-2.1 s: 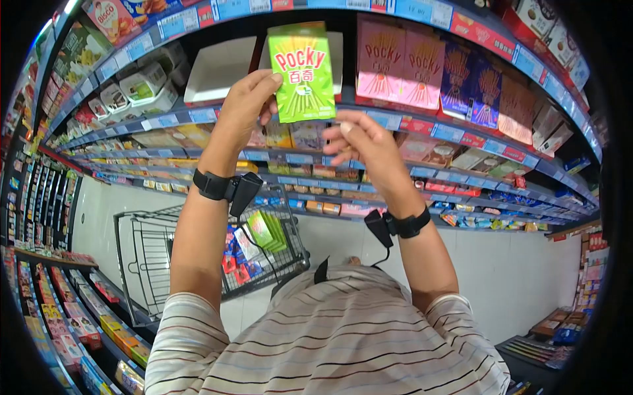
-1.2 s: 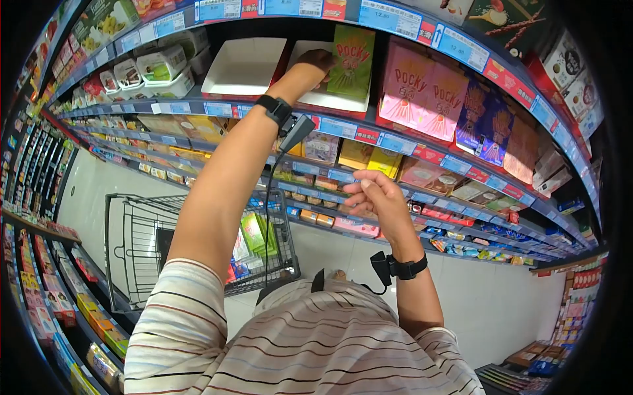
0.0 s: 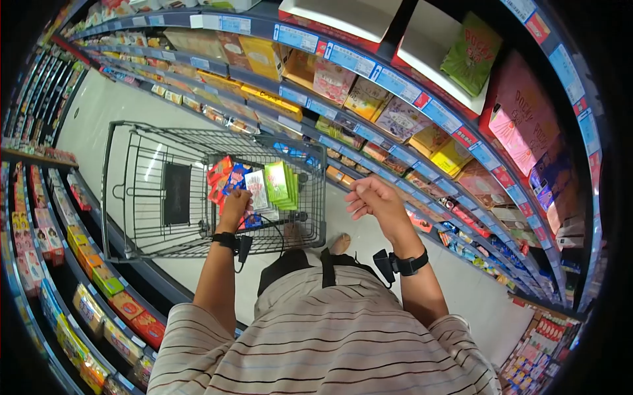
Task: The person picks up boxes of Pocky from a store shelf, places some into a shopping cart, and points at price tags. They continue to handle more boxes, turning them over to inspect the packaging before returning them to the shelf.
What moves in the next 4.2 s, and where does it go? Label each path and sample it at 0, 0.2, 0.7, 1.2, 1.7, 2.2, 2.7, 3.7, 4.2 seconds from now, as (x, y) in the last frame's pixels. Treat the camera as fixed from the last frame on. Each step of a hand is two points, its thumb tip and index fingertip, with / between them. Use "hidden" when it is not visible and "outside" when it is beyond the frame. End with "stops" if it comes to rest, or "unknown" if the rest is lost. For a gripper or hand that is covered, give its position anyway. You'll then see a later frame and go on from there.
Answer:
left hand: (249, 191)/(251, 196) (261, 194)/(262, 196) (298, 223)/(293, 220) (324, 222)/(317, 216) (339, 225)/(332, 221) (352, 230)/(344, 225) (364, 233)/(354, 229) (369, 235)/(357, 227) (359, 233)/(350, 228)
right hand: (361, 187)/(352, 188) (351, 190)/(343, 189) (429, 190)/(449, 165) (466, 197)/(495, 176) (471, 199)/(497, 173) (479, 203)/(501, 176) (489, 212)/(510, 188) (502, 222)/(525, 206) (504, 220)/(525, 207)

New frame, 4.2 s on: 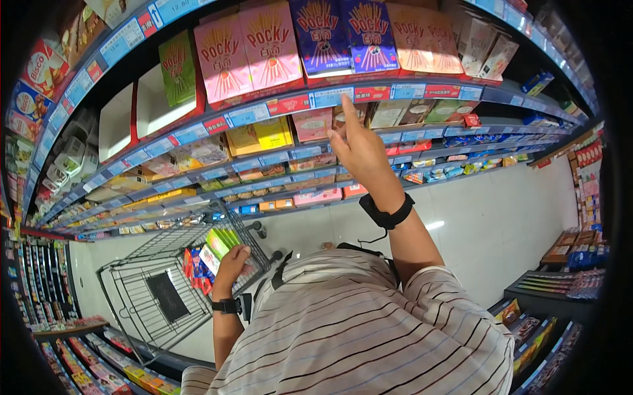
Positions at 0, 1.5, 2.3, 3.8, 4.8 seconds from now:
left hand: (247, 249)/(248, 248) (246, 244)/(246, 244) (279, 194)/(272, 177) (275, 158)/(250, 124) (276, 154)/(253, 119)
right hand: (333, 134)/(348, 96) (355, 136)/(376, 100) (387, 126)/(415, 93) (338, 137)/(343, 98) (283, 152)/(275, 110)

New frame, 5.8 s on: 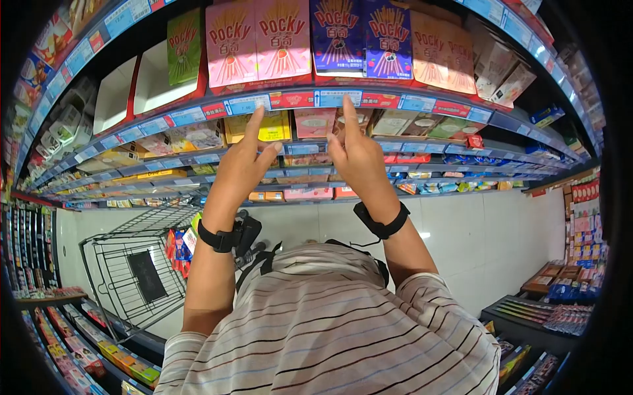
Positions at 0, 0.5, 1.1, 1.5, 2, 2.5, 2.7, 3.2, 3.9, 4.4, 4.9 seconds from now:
left hand: (277, 147)/(261, 110) (278, 147)/(263, 109) (284, 147)/(263, 108) (285, 147)/(263, 107) (286, 149)/(265, 107) (284, 150)/(262, 106) (282, 151)/(260, 110) (273, 156)/(254, 115) (276, 154)/(256, 113) (245, 168)/(236, 151) (178, 215)/(176, 211)
right hand: (329, 140)/(350, 98) (332, 140)/(349, 96) (334, 138)/(348, 96) (334, 138)/(350, 96) (332, 130)/(349, 82) (320, 142)/(327, 97) (312, 141)/(315, 97) (292, 147)/(293, 99) (290, 142)/(293, 98) (283, 141)/(288, 92) (227, 176)/(231, 174)

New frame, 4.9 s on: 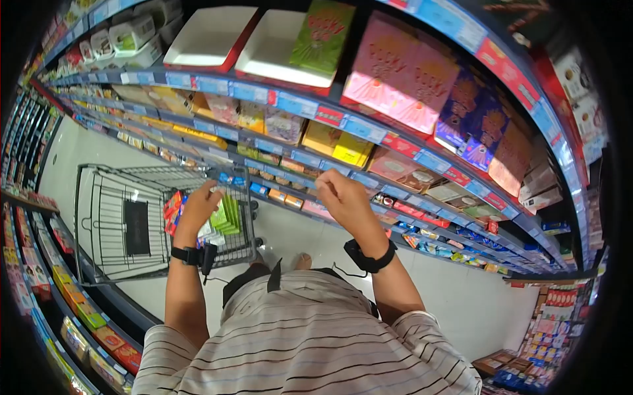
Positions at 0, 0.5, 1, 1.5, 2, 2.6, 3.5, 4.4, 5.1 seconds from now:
white Pocky box: (206, 227) (206, 227) (196, 212) (197, 213) (172, 197) (172, 186) (184, 184) (193, 174) (202, 164)
left hand: (222, 192)/(216, 185) (185, 212)/(187, 219) (213, 228)/(198, 228) (214, 228)/(197, 227) (183, 212)/(187, 212) (169, 208)/(172, 192) (175, 206)/(183, 191) (182, 198)/(191, 183) (187, 184)/(199, 175)
right hand: (320, 186)/(323, 185) (250, 216)/(249, 209) (233, 225)/(234, 222) (230, 224)/(231, 220) (203, 210)/(206, 206) (188, 197)/(188, 196) (207, 199)/(200, 186) (213, 196)/(209, 185) (252, 157)/(268, 121)

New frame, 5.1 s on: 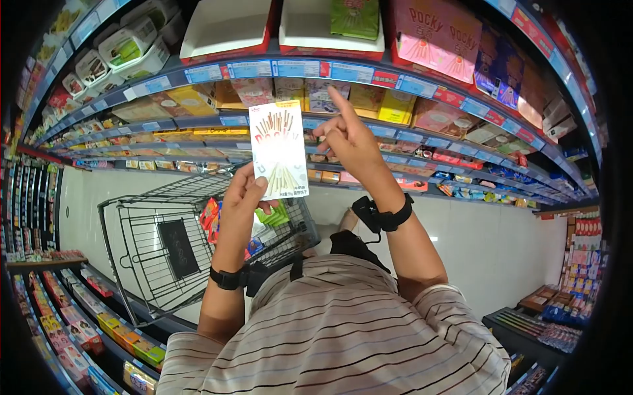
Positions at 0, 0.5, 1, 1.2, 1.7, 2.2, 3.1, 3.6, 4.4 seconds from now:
white Pocky box: (279, 150) (260, 152) (254, 75) (273, 25) outside outside outside (316, 13) (316, 13)
left hand: (261, 178)/(265, 166) (243, 181)/(247, 167) (234, 108)/(236, 93) (248, 46)/(254, 39) (292, 0)/(290, 6) (293, 5)/(283, 1) (307, 31)/(282, 26) (297, 21)/(282, 5) (246, 222)/(241, 225)
right hand: (329, 131)/(332, 93) (302, 114)/(303, 77) (295, 101)/(291, 93) (315, 83)/(317, 64) (333, 34)/(337, 22) (331, 35)/(332, 24) (339, 48)/(342, 49) (339, 48)/(341, 41) (288, 197)/(284, 189)

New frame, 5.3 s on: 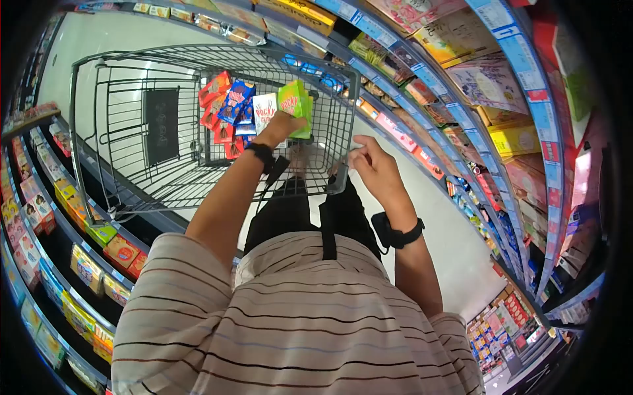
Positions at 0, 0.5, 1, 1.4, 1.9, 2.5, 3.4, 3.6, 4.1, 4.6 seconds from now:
green Pocky box: (294, 107) (335, 117) (383, 135) (400, 139) (396, 144) (401, 137) (457, 197) (459, 201) (467, 204) (497, 185)
left hand: (311, 120)/(306, 116) (330, 169)/(286, 103) (316, 176)/(330, 151) (327, 178)/(344, 161) (324, 184)/(340, 162) (329, 178)/(344, 157) (385, 227)/(410, 190) (391, 234)/(421, 202) (413, 217)/(418, 172) (445, 219)/(447, 193)
right hand: (355, 157)/(356, 141) (335, 143)/(332, 126) (413, 167)/(386, 135) (434, 178)/(411, 142) (434, 182)/(412, 148) (429, 176)/(413, 144) (467, 228)/(459, 151) (464, 208)/(440, 160) (490, 215)/(470, 174) (499, 217)/(488, 174)

